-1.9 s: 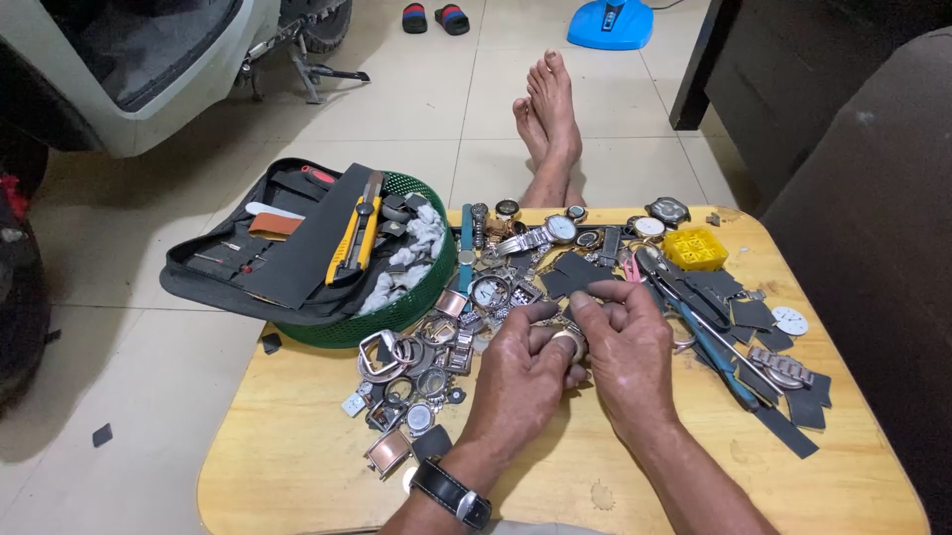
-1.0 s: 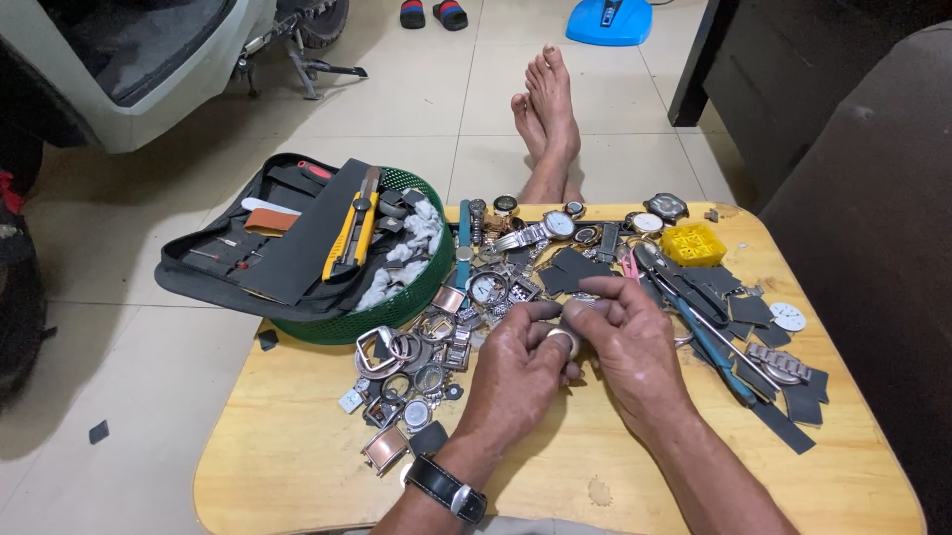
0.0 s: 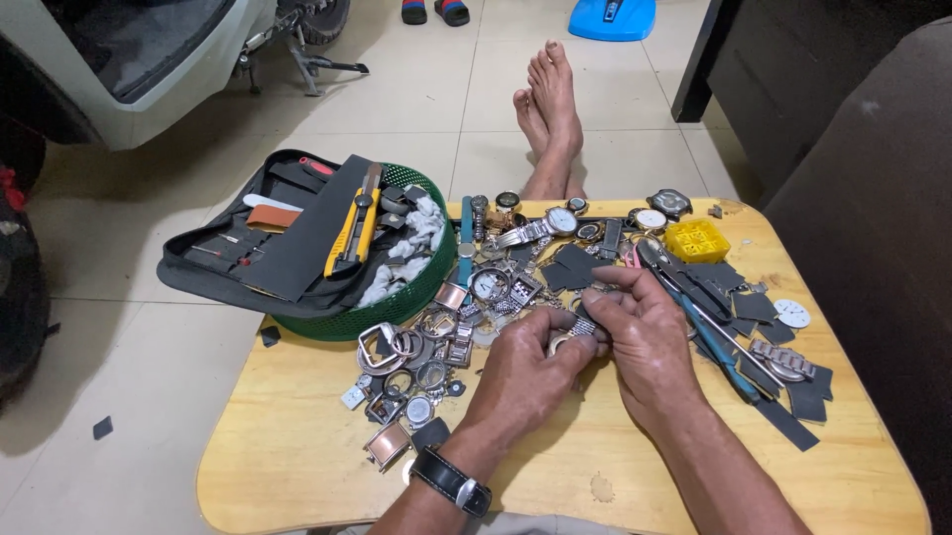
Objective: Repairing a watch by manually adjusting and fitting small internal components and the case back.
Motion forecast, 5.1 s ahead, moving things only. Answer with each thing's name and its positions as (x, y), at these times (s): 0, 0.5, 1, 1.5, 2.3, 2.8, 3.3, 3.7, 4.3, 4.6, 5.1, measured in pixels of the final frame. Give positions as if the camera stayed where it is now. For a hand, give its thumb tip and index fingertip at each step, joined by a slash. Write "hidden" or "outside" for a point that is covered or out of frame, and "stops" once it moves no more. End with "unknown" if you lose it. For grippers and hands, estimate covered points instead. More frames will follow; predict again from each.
left hand: (591, 346)/(580, 327) (576, 353)/(580, 343) (567, 333)/(578, 346) (563, 332)/(579, 337) (558, 340)/(567, 291) (566, 343)/(582, 334) (564, 348)/(583, 331) (564, 350)/(583, 323) (566, 351)/(584, 323) (564, 354)/(589, 326) (564, 347)/(588, 342)
right hand: (588, 302)/(593, 273) (594, 292)/(601, 281) (582, 305)/(588, 274) (591, 300)/(598, 278) (569, 317)/(575, 285) (575, 307)/(581, 281) (575, 305)/(581, 284) (566, 313)/(581, 270) (578, 305)/(581, 283) stops

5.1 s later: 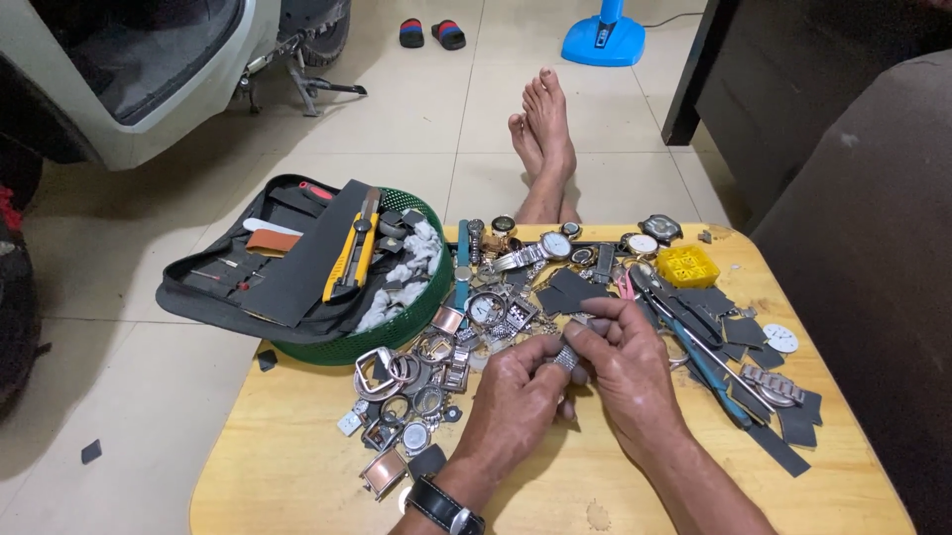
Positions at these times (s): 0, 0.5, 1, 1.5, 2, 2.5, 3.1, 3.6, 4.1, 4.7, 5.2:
silver metal-band wristwatch: (567, 358) (559, 352) (566, 350) (571, 352) (576, 351) (547, 357) (553, 341) (564, 362) (572, 365) stops
left hand: (559, 374)/(583, 369) (565, 362)/(576, 373) (569, 362)/(581, 361) (573, 367)/(587, 361) (574, 362)/(584, 371) (573, 371)/(555, 321) (555, 349)/(557, 383) (569, 372)/(560, 308) (571, 366)/(580, 356) (572, 369)/(582, 362) (570, 361)/(581, 363)
right hand: (573, 334)/(581, 307) (563, 339)/(560, 320) (571, 336)/(579, 303) (580, 331)/(584, 311) (585, 323)/(591, 307) (583, 329)/(594, 303) (606, 315)/(611, 305) (567, 347)/(573, 299) (574, 339)/(570, 323) (576, 334)/(585, 318) (583, 329)/(585, 314)

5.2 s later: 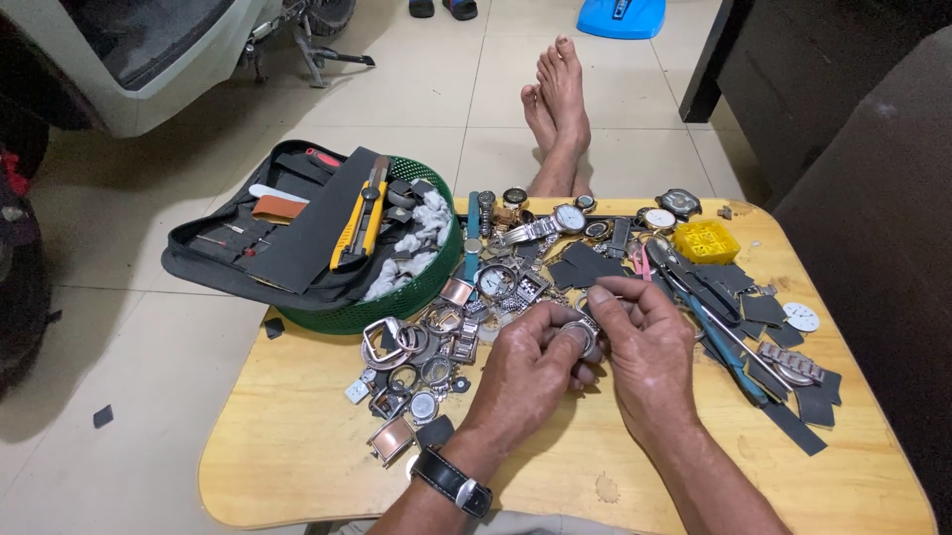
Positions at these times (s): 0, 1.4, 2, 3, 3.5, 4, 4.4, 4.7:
silver metal-band wristwatch: (582, 336) (584, 326) (590, 327) (579, 330) (577, 333) (568, 352) (578, 342) (574, 338)
right hand: (593, 301)/(596, 287) (602, 308)/(609, 278) (596, 301)/(605, 289) (589, 305)/(602, 283) (588, 297)/(612, 280) (574, 301)/(589, 284) (589, 306)/(599, 281) (589, 305)/(596, 285)

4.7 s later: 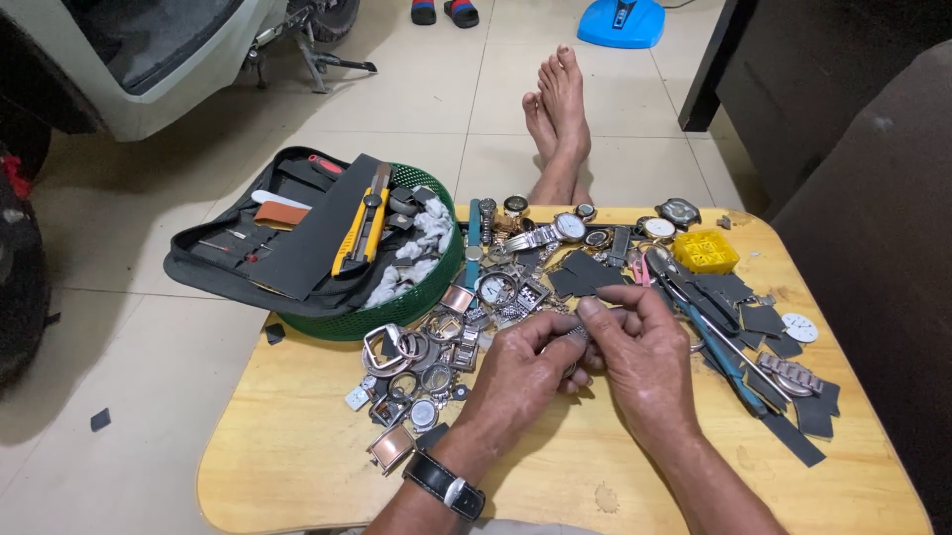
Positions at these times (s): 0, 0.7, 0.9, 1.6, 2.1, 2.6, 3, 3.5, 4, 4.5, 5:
left hand: (579, 346)/(593, 341) (559, 344)/(555, 299) (572, 358)/(561, 289) (571, 356)/(558, 294) (561, 349)/(552, 298) (575, 345)/(550, 295) (567, 345)/(546, 294) (576, 352)/(554, 295) (567, 344)/(544, 291) (569, 347)/(550, 287) (562, 358)/(544, 282)
right hand: (589, 314)/(596, 293) (574, 329)/(583, 302) (587, 310)/(596, 297) (588, 313)/(595, 297) (576, 330)/(588, 294) (582, 322)/(589, 297) (574, 331)/(584, 298) (583, 313)/(592, 300) (578, 328)/(586, 301) (584, 310)/(595, 292) (577, 325)/(596, 289)

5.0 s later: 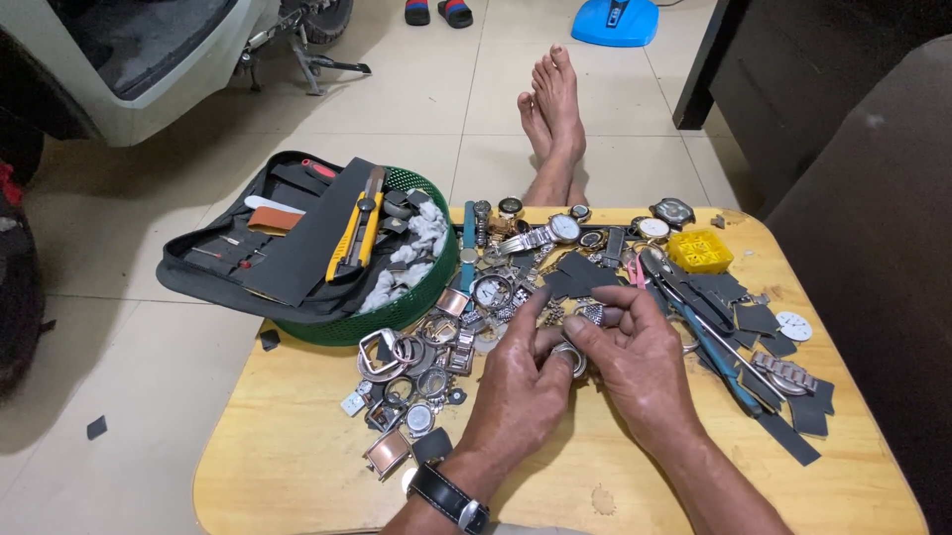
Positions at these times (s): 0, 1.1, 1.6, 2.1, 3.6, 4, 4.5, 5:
silver metal-band wristwatch: (570, 357) (584, 363) (569, 359) (578, 362) (576, 356) (584, 353) (570, 346) (582, 342)
left hand: (561, 364)/(542, 288) (566, 377)/(572, 301) (562, 360)/(555, 303) (567, 370)/(576, 312) (583, 364)/(578, 343) (577, 368)/(581, 357) (575, 354)/(575, 360) (578, 356)/(577, 363)
right hand: (575, 330)/(594, 293) (605, 306)/(612, 294) (582, 328)/(594, 295) (594, 313)/(596, 297) (595, 325)/(606, 301) (597, 321)/(610, 303) (592, 328)/(597, 300) (596, 315)/(602, 300)

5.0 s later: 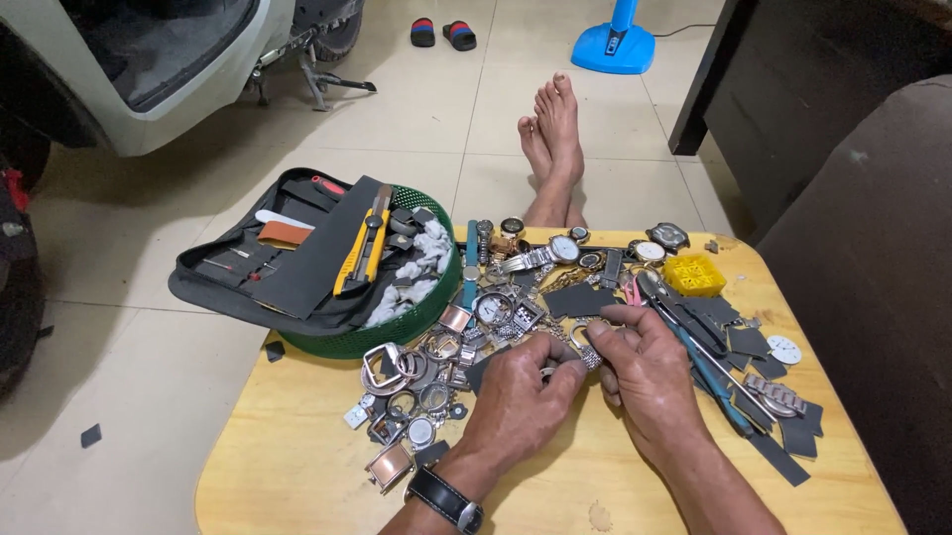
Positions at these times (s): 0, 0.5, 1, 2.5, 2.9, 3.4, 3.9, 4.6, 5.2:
silver metal-band wristwatch: (580, 357) (577, 362) (573, 353) (573, 342) (573, 349) (578, 352) (560, 354) (575, 358) (574, 354)
left hand: (576, 371)/(574, 378) (572, 370)/(574, 373) (567, 367)/(572, 368) (568, 359)/(576, 364) (572, 364)/(576, 369) (567, 360)/(574, 363) (567, 359)/(570, 361) (576, 366)/(585, 350) (580, 357)/(587, 351)
right hand: (593, 330)/(600, 316) (595, 337)/(595, 318) (592, 347)/(583, 329) (586, 345)/(592, 307) (590, 341)/(607, 312) (596, 338)/(609, 310) (612, 327)/(620, 313) (599, 332)/(611, 314) (594, 334)/(601, 314)

